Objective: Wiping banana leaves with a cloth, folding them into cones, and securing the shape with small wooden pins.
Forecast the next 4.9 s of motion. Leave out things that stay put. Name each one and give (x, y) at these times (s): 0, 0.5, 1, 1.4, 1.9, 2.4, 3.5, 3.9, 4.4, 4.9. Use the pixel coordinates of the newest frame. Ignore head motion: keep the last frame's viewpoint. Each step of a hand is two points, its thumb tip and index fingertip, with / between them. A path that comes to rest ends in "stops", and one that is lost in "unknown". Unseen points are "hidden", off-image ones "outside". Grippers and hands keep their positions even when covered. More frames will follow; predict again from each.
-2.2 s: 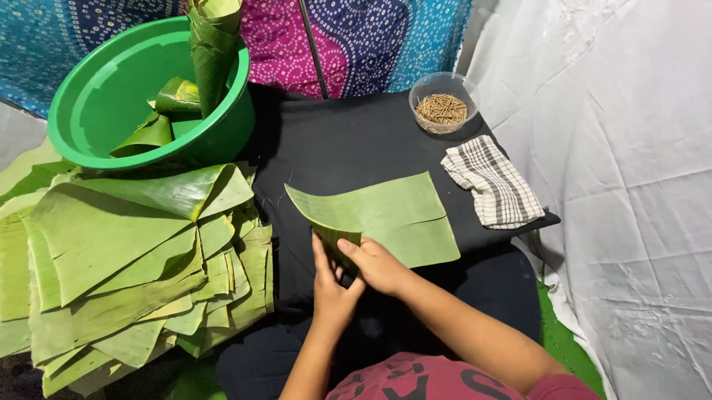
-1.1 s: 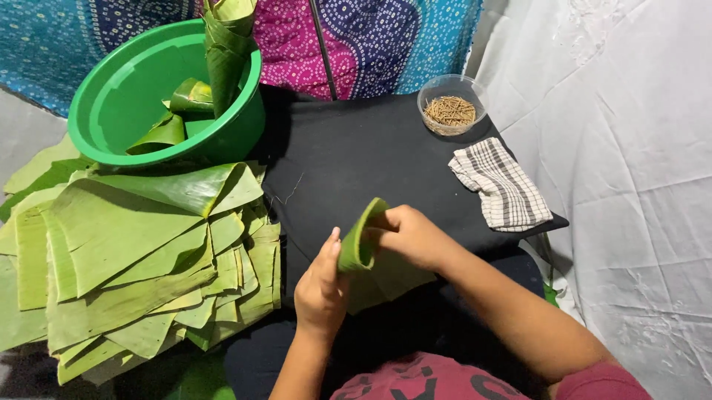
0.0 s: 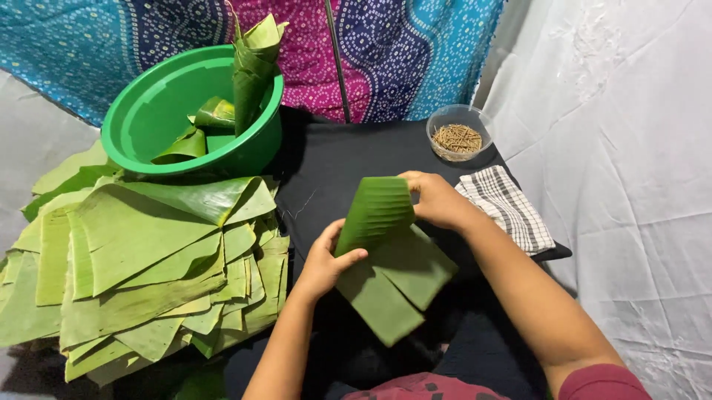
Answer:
banana leaf piece: (387, 247) (375, 219) (381, 222) (400, 258) (355, 226) (359, 224) (369, 225) (364, 226) (368, 219) (375, 217)
left hand: (367, 255)/(354, 219) (356, 235)/(360, 234) (381, 264)/(365, 213) (402, 285)/(379, 227) (374, 247)/(337, 225) (389, 246)/(338, 228) (379, 243)/(371, 241) (382, 244)/(371, 250) (386, 257)/(345, 228) (399, 264)/(357, 226)
right hand: (393, 214)/(395, 202) (416, 182)/(400, 164) (378, 223)/(375, 175) (366, 257)/(343, 217) (419, 235)/(419, 217) (389, 254)/(397, 241) (399, 232)/(406, 230) (390, 233)/(396, 225) (390, 239)/(415, 202) (390, 243)/(403, 202)

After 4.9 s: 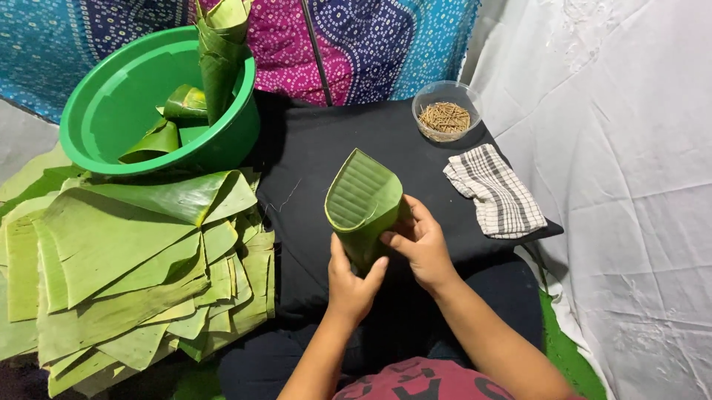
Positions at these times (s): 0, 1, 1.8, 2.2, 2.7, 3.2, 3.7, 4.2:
banana leaf piece: (363, 211) (350, 227) (363, 226) (379, 239) (372, 236) (359, 233) (366, 240) (349, 230)
left hand: (389, 260)/(345, 221) (358, 265)/(351, 233) (384, 274)/(359, 243) (385, 278)/(363, 241) (392, 285)/(364, 238) (373, 273)/(356, 253) (387, 286)/(373, 256) (373, 266)/(355, 252)
right hand: (379, 238)/(392, 195) (396, 241)/(393, 232) (415, 222)/(403, 206) (409, 228)/(397, 215) (395, 220)/(383, 204) (389, 209)/(379, 202) (373, 213)/(367, 208) (389, 228)/(394, 232)

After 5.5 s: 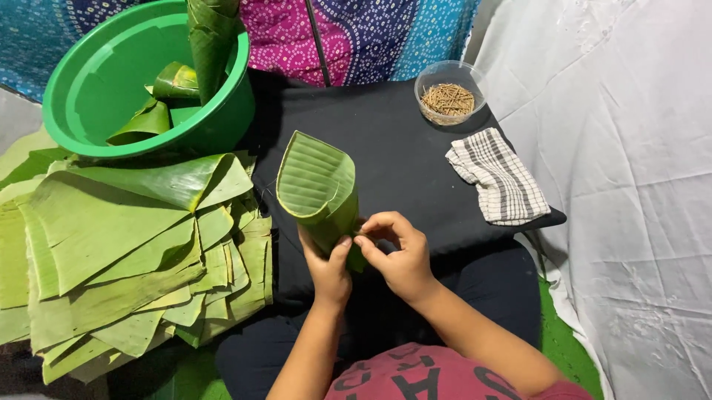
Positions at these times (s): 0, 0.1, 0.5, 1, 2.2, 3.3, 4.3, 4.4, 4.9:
banana leaf piece: (323, 200) (326, 197) (318, 195) (337, 192) (353, 193) (393, 153) (408, 142) stops
left hand: (352, 238)/(302, 213) (359, 243)/(307, 212) (336, 237)/(309, 203) (349, 237)/(331, 209) (354, 236)/(365, 201) (396, 173)/(398, 158) (411, 159)/(406, 146) (411, 160)/(406, 149) (419, 163)/(405, 149)
right hand: (359, 239)/(366, 230) (361, 237)/(365, 226) (352, 248)/(360, 227) (358, 244)/(377, 215) (381, 228)/(378, 202) (482, 134)/(482, 118) (431, 154)/(434, 127) (432, 154)/(436, 127) (434, 162)/(435, 132)

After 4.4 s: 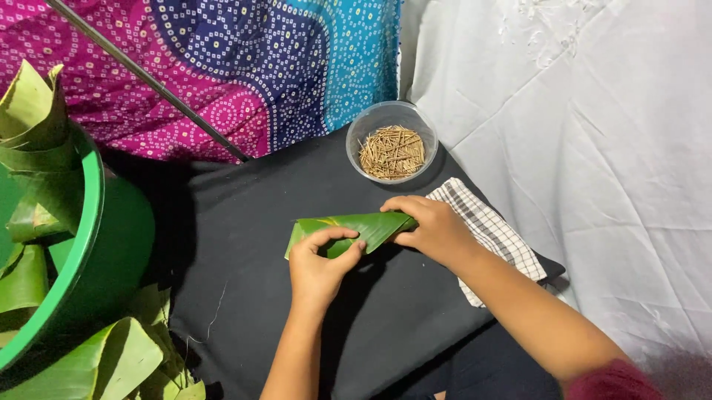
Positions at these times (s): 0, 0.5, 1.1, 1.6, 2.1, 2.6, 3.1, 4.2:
banana leaf piece: (354, 230) (355, 229) (354, 219) (351, 221) (324, 290) (313, 330) (311, 326) (313, 315)
left hand: (363, 249)/(354, 237) (373, 250)/(353, 236) (374, 244)/(351, 228) (373, 248)/(350, 230) (346, 317)/(325, 297) (346, 353)/(324, 336) (345, 348)/(333, 337) (329, 332)/(319, 314)
right hand: (386, 236)/(382, 207) (390, 242)/(383, 208) (410, 162)/(402, 156) (391, 159)/(399, 158) (394, 172)/(408, 172) (359, 341)/(358, 336) (352, 340)/(353, 338) (359, 338)/(353, 329)

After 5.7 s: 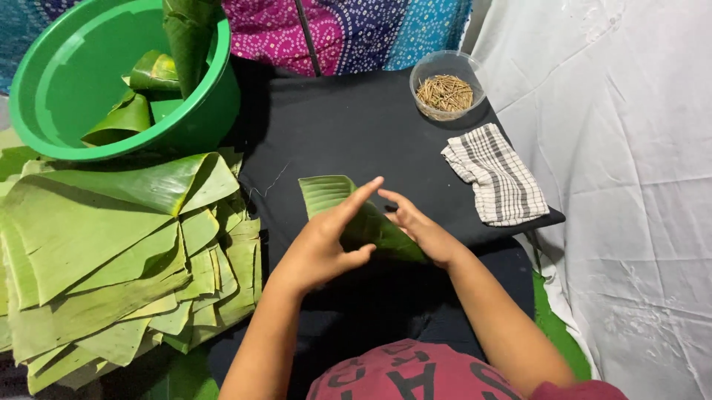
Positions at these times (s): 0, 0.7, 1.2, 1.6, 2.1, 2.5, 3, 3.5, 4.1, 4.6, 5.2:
banana leaf piece: (362, 220) (365, 227) (359, 208) (346, 209) (355, 218) (351, 217) (354, 218) (364, 225) (357, 220) (360, 216) (353, 209)
small wooden pin: hidden hidden (373, 236) (366, 227) (372, 240) (369, 238) (369, 238) (375, 258) (370, 249) (374, 247) hidden
left hand: (370, 254)/(377, 180) (369, 273)/(380, 185) (379, 245)/(303, 197) (355, 246)/(326, 213) (355, 256)/(336, 215) (355, 250)/(332, 216) (359, 250)/(334, 218) (361, 267)/(345, 219) (365, 263)/(331, 222) (377, 261)/(336, 220) (379, 258)/(332, 219)
right hand: (399, 208)/(384, 194) (386, 229)/(378, 219) (384, 220)/(390, 185) (383, 224)/(377, 203) (377, 231)/(394, 179) (374, 235)/(391, 181) (374, 236)/(389, 178) (393, 217)/(383, 199) (386, 218)/(388, 191) (387, 221)/(376, 196) (372, 241)/(377, 224)

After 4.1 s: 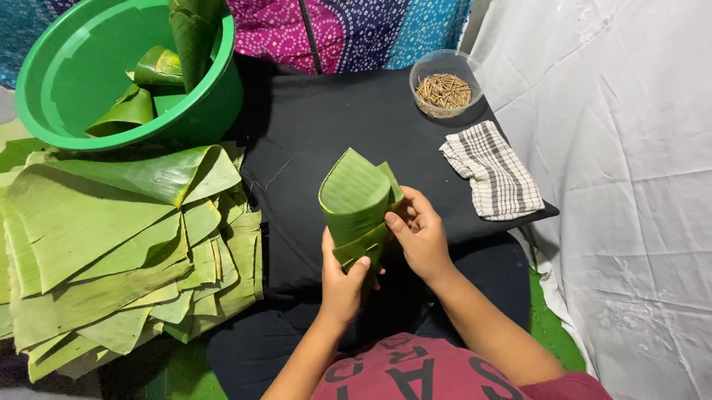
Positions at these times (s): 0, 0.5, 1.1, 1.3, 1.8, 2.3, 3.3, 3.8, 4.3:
banana leaf piece: (358, 218) (362, 214) (354, 207) (355, 216) (377, 227) (389, 247) outside (207, 38) (215, 42)
left hand: (365, 260)/(332, 219) (377, 259)/(338, 218) (380, 256)/(334, 216) (389, 264)/(349, 223) (370, 224)/(353, 193) (369, 236)/(367, 243) (169, 34)/outside (217, 82)/(213, 65) (207, 79)/(210, 72)
right hand: (387, 216)/(390, 190) (389, 219)/(378, 194) (373, 239)/(378, 222) (382, 241)/(394, 234) (400, 220)/(398, 223) (396, 240)/(393, 223) (189, 7)/outside (209, 49)/(211, 43) (228, 42)/(222, 31)

